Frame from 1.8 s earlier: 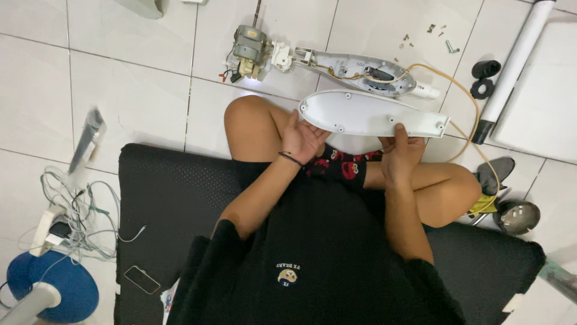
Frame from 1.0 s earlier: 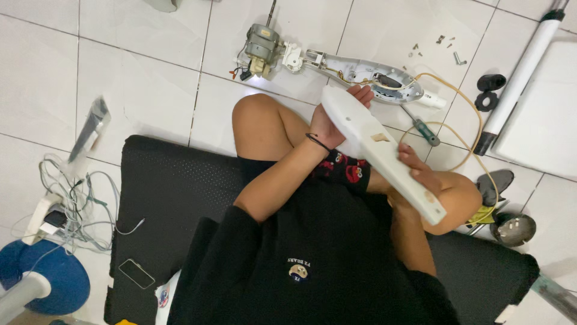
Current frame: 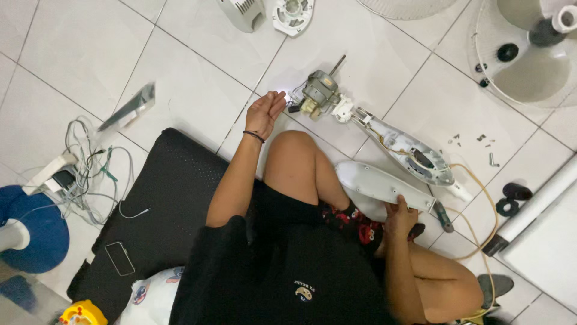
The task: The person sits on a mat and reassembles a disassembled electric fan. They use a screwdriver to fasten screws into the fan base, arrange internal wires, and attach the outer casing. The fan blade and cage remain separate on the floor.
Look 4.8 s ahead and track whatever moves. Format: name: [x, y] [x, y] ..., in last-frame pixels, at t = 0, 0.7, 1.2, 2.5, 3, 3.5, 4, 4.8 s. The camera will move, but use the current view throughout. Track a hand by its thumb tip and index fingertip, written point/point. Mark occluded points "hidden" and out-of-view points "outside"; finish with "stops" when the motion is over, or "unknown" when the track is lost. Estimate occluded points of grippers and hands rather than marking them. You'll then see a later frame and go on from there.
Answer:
white plastic casing cover: [383, 186] [372, 184] [368, 181] [367, 178] [381, 178] [405, 200] [452, 246] [401, 164]
left hand: [270, 94]/[277, 95] [360, 58]/[364, 55] [362, 59]/[376, 40] [367, 46]/[367, 46] [323, 129]/[329, 120] [346, 161]/[354, 156] [365, 219]/[374, 221] [347, 146]/[365, 108]
right hand: [401, 196]/[403, 194] [393, 192]/[393, 191] [391, 188]/[391, 187] [390, 185]/[389, 185] [401, 194]/[403, 187] [428, 224]/[432, 216] [396, 247]/[410, 226] [411, 196]/[426, 165]

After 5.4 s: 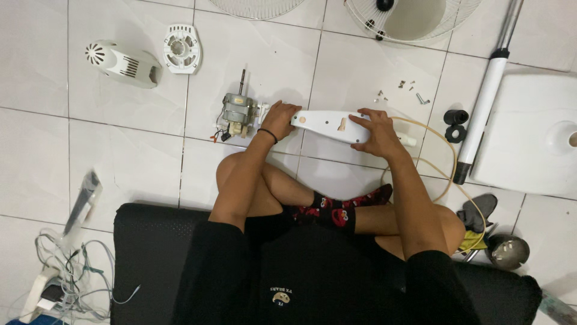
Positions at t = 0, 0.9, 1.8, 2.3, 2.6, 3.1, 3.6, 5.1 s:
green-handled screwdriver: [400, 159] [400, 159] [400, 159] [400, 159] [400, 159] [400, 159] [400, 159] [415, 158]
left hand: [293, 128]/[300, 108] [290, 126]/[298, 111] [291, 131]/[297, 114] [346, 134]/[331, 114] [355, 120]/[333, 125] [355, 128]/[341, 113] [351, 158]/[361, 120] [350, 153]/[353, 115]
right hand: [354, 150]/[351, 119] [355, 145]/[360, 118] [384, 145]/[383, 139] [382, 146]/[383, 138] [381, 148]/[383, 140] [379, 147]/[379, 140] [376, 144]/[375, 141] [416, 172]/[424, 166]

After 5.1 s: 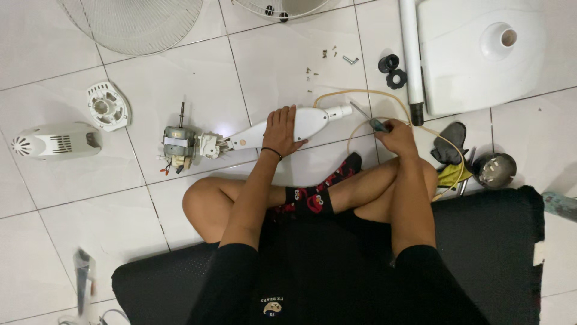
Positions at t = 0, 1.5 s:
green-handled screwdriver: [373, 122] [380, 90]
left hand: [306, 142]/[292, 106] [305, 72]/[304, 76]
right hand: [378, 136]/[385, 126] [382, 101]/[388, 91]

